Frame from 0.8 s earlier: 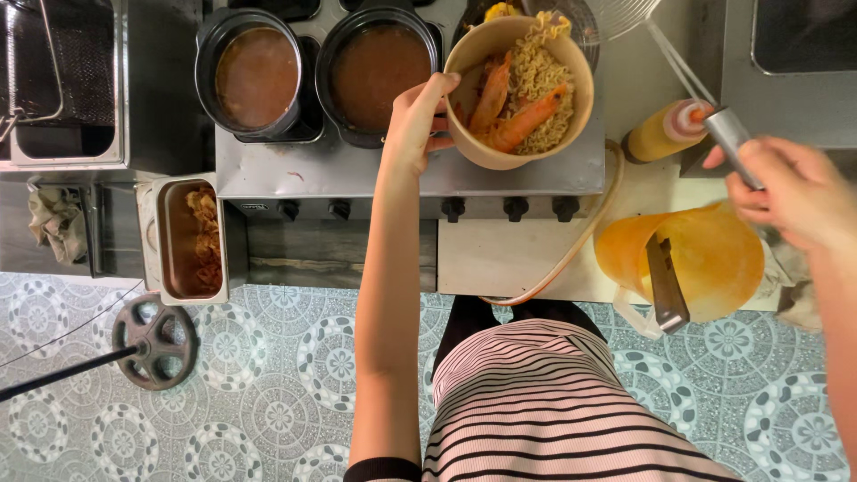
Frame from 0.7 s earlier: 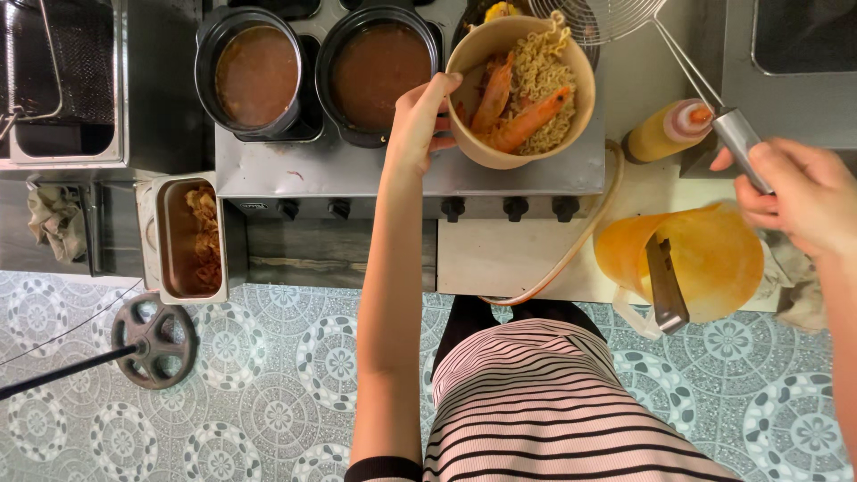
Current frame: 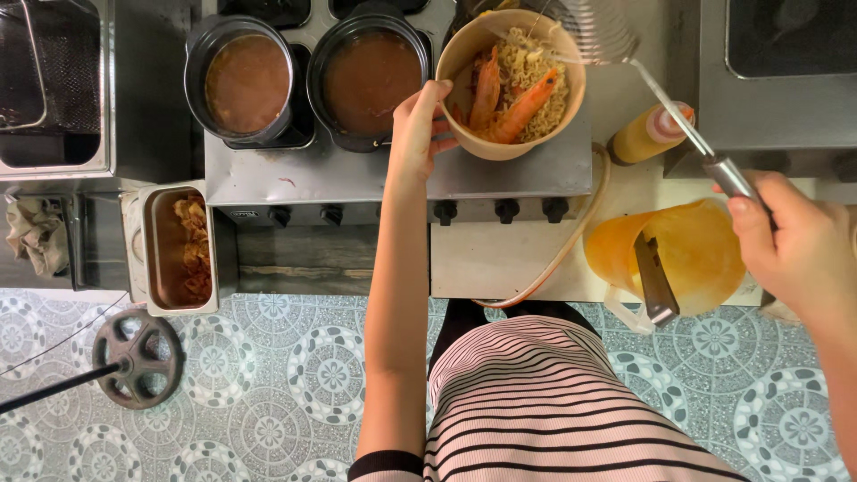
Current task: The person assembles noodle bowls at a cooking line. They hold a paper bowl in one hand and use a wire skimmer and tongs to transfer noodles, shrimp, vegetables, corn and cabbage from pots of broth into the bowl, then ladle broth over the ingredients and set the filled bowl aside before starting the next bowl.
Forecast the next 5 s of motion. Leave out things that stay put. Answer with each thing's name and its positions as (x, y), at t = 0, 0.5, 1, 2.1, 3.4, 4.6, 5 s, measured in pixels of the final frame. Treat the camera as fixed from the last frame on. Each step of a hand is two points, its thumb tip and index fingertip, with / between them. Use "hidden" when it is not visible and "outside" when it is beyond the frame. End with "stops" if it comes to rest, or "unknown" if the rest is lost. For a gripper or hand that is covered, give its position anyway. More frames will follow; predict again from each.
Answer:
paper bowl of noodles and shrimp: (510, 83) (511, 79) (509, 75) (446, 90) (438, 155) (430, 158) (426, 154)
wire skimmer with steel handle: (648, 80) (625, 96) (635, 71) (624, 52) (637, 45) (551, 114) (563, 109)
left hand: (442, 83)/(453, 91) (441, 89)/(456, 92) (442, 98)/(453, 93) (403, 140)/(395, 129) (397, 202)/(390, 186) (392, 203)/(383, 190) (391, 199)/(380, 187)
right hand: (738, 196)/(734, 185) (726, 199)/(741, 185) (727, 195)/(741, 183) (692, 142)/(708, 139) (669, 80)/(698, 86) (609, 157)/(610, 188) (643, 147)/(637, 176)

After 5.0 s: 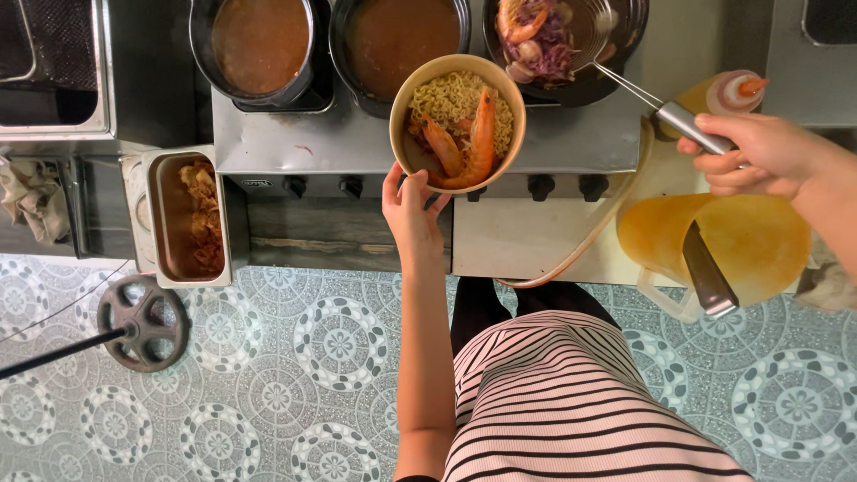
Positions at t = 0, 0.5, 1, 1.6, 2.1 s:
paper bowl of noodles and shrimp: (458, 123) (463, 119) (480, 108) (487, 99) (515, 78)
wire skimmer with steel handle: (613, 76) (640, 70) (664, 54) (672, 47) (797, 24)
scoop of purple cabbage and seafood: (536, 37) (561, 33) (579, 25) (586, 28) hidden
left hand: (419, 173)/(405, 159) (423, 168)/(408, 153) (445, 153)/(421, 141) (460, 141)/(422, 130) (490, 111)/(442, 104)
right hand: (701, 122)/(691, 155) (722, 128)/(713, 162) (763, 124)/(746, 160) (760, 111)/(744, 150) (835, 68)/(823, 123)

